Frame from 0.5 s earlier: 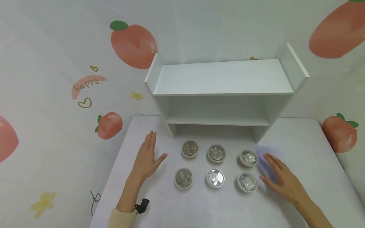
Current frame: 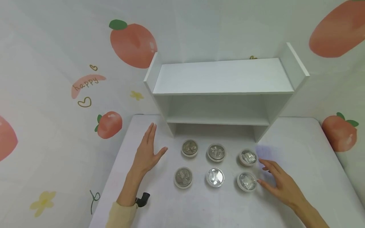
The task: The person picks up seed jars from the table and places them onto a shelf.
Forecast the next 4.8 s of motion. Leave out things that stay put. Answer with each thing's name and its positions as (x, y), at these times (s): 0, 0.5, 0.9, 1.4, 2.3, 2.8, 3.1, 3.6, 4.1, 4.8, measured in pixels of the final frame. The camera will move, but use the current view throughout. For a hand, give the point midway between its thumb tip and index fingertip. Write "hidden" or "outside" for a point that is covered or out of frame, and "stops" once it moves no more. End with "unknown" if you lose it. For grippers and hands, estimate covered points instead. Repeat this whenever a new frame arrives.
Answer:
clear seed jar with red label and foil lid: (247, 182) (247, 182) (247, 182) (247, 182) (247, 179) (247, 172) (248, 167) (249, 159) (243, 147) (232, 128)
left hand: (159, 137) (161, 130) (157, 122) (157, 114) (155, 104) (150, 93) (150, 89) (151, 85) (150, 79) (148, 74)
right hand: (259, 172) (255, 176) (251, 179) (246, 183) (246, 179) (245, 173) (246, 168) (248, 159) (242, 146) (230, 128)

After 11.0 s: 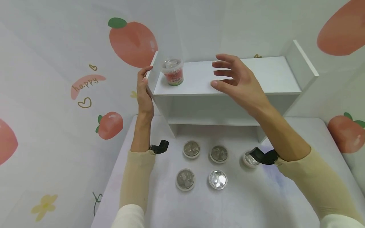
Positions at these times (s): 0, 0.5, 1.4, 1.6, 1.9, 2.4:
right hand: (212, 69) (226, 81) (239, 112) (241, 118) (245, 125) (249, 133)

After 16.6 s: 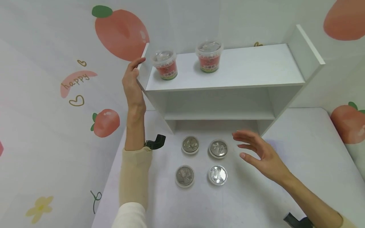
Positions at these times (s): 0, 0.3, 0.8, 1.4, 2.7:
right hand: (239, 145) (236, 152) (230, 162) (224, 170) (215, 176)

